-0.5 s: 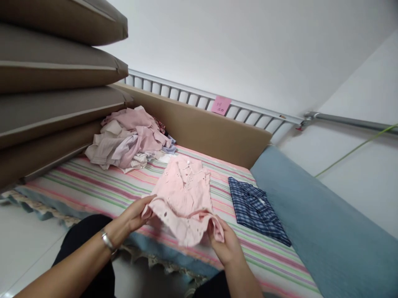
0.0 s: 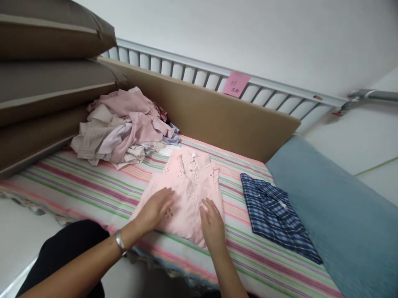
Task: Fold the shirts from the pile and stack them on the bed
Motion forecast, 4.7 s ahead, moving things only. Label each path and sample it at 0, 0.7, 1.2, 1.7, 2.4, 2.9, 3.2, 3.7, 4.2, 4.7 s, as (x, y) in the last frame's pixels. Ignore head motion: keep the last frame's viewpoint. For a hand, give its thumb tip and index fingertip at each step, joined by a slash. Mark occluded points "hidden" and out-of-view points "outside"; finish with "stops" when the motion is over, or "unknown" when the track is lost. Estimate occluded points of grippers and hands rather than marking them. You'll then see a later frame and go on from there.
light pink eyelet shirt: (186, 199) (185, 198) (187, 202) (185, 201) (184, 201) (185, 203) (187, 204) (184, 212) (185, 206) (185, 204)
left hand: (170, 200)/(172, 191) (150, 202)/(150, 188) (159, 180)/(155, 182) (163, 178)/(160, 180) (135, 204)/(134, 200) (136, 220)/(132, 218) (140, 219)/(136, 219) (133, 227)/(127, 232) (171, 232)/(177, 213) (171, 225)/(176, 207)
right hand: (202, 208)/(202, 201) (206, 214)/(212, 205) (218, 196)/(217, 196) (220, 195)/(219, 199) (208, 217)/(213, 205) (222, 248)/(223, 247) (217, 249)/(220, 250) (219, 263)/(226, 269) (197, 234)/(201, 218) (201, 232)/(204, 219)

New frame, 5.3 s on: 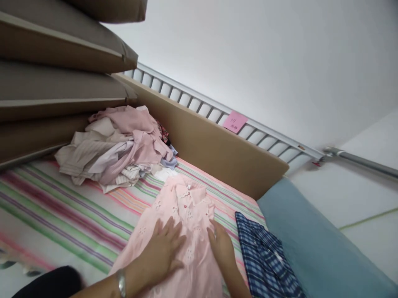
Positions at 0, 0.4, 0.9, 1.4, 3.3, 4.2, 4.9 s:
light pink eyelet shirt: (183, 236) (171, 223) (174, 230) (180, 280) (173, 273) stops
left hand: (185, 270)/(187, 238) (181, 263)/(191, 248) (184, 279)/(188, 246) (148, 271)/(156, 267) (158, 205)/(152, 213) unknown
right hand: (210, 228)/(209, 221) (184, 183)/(187, 177) (197, 192)/(197, 195) outside/(173, 293) (200, 248)/(205, 236) (208, 248)/(210, 238) (192, 256)/(198, 239)

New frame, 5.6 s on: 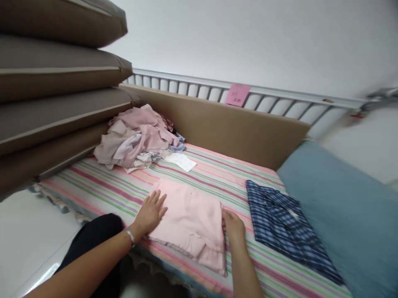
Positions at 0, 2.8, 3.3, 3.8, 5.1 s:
light pink eyelet shirt: (188, 222) (177, 228) (177, 228) (177, 226) (183, 220)
left hand: (165, 209)/(165, 196) (111, 220)/(116, 218) (112, 220)/(117, 219) (130, 208)/(135, 208) (168, 177)/(163, 184)

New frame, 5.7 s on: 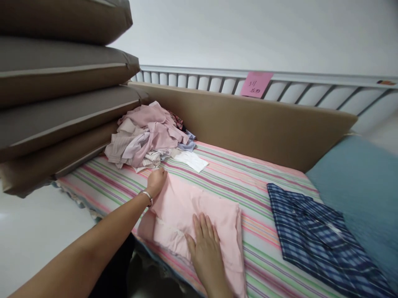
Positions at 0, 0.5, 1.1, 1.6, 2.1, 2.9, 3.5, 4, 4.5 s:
light pink eyelet shirt: (192, 225) (193, 225) (192, 224) (194, 228) (192, 226) (192, 222) (194, 241) outside (297, 257)
left hand: (166, 173)/(166, 178) (168, 180)/(165, 184) (168, 181)/(164, 184) (167, 180)/(166, 181) (179, 210)/(179, 195) (149, 230)/(165, 221) (150, 188)/(160, 194) (208, 218)/(208, 226) (271, 162)/(269, 167)
right hand: (187, 235)/(194, 216) (244, 209)/(240, 205) (240, 203)/(238, 207) (239, 207)/(238, 207) (205, 222)/(206, 208) (215, 266)/(196, 237) (236, 254)/(217, 228) outside (381, 274)/(339, 244)

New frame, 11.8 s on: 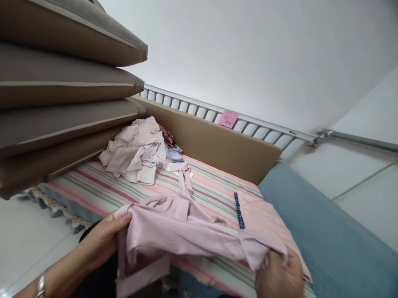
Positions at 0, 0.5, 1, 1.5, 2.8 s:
mauve pleated blouse: (183, 230) (167, 225) (157, 221) (164, 216) (168, 221)

